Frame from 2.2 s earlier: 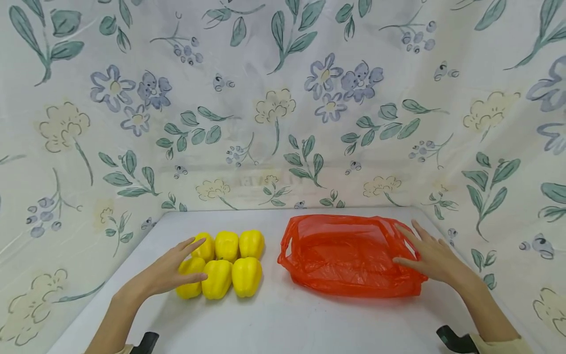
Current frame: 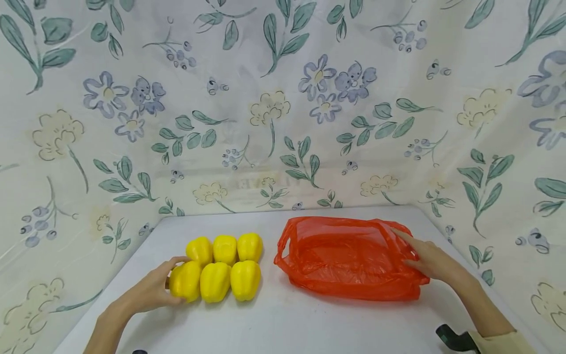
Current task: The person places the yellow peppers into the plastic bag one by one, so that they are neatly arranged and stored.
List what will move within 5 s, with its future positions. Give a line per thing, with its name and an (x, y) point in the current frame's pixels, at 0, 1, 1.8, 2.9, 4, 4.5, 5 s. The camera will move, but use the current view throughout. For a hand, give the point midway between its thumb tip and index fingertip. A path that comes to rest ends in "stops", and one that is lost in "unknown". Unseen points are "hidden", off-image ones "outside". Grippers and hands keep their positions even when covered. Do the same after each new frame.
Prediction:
yellow bell pepper: (185, 281) (203, 248) (280, 242) (352, 246) (370, 248) (371, 244) (373, 245)
left hand: (184, 279) (197, 245) (279, 242) (351, 247) (370, 248) (373, 242) (374, 244)

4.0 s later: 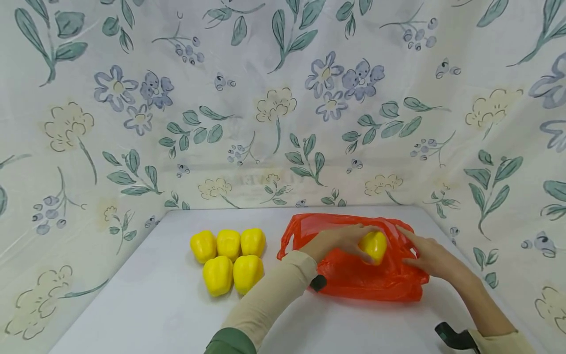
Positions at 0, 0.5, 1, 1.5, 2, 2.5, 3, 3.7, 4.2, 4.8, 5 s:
left hand: (373, 246) (376, 241) (377, 243) (369, 247) (317, 245) (263, 247) (218, 259) (202, 270) (204, 277) stops

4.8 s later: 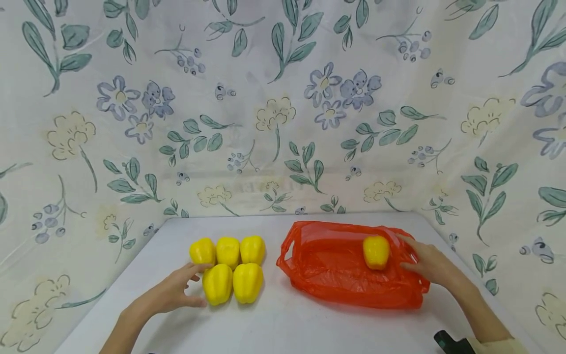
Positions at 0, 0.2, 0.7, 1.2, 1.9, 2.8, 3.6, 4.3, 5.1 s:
yellow bell pepper: (218, 284) (218, 284) (217, 284) (218, 286) (216, 282) (223, 261) (261, 252) (304, 248) (332, 251)
left hand: (205, 285) (205, 283) (208, 285) (209, 286) (209, 282) (216, 262) (253, 253) (294, 250) (323, 251)

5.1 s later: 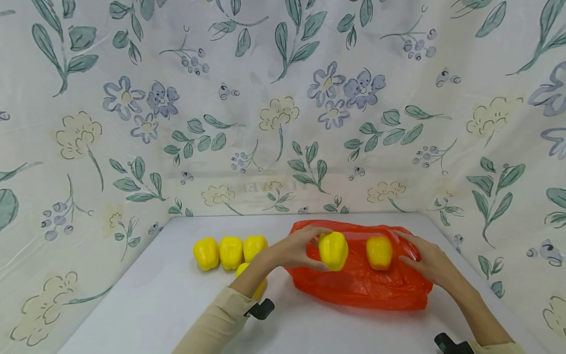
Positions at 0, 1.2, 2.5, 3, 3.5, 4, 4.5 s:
yellow bell pepper: (333, 251) (352, 249) stops
left hand: (325, 250) (348, 248) (347, 251) (340, 257) (314, 261) (270, 257) (252, 266)

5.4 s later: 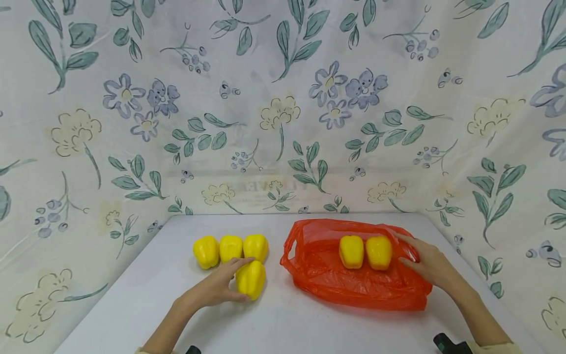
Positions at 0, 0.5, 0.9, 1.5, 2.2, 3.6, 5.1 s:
yellow bell pepper: (251, 280) (251, 281) (253, 282) (259, 274) (269, 253) (313, 239) (317, 247)
left hand: (246, 279) (246, 280) (248, 281) (252, 272) (263, 252) (308, 238) (315, 246)

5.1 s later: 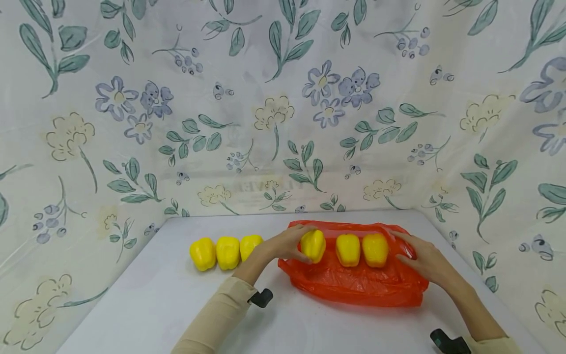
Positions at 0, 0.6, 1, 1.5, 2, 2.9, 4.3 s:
left hand: (311, 245) (317, 243) (318, 243) (317, 243) (307, 241) (205, 242) (202, 252)

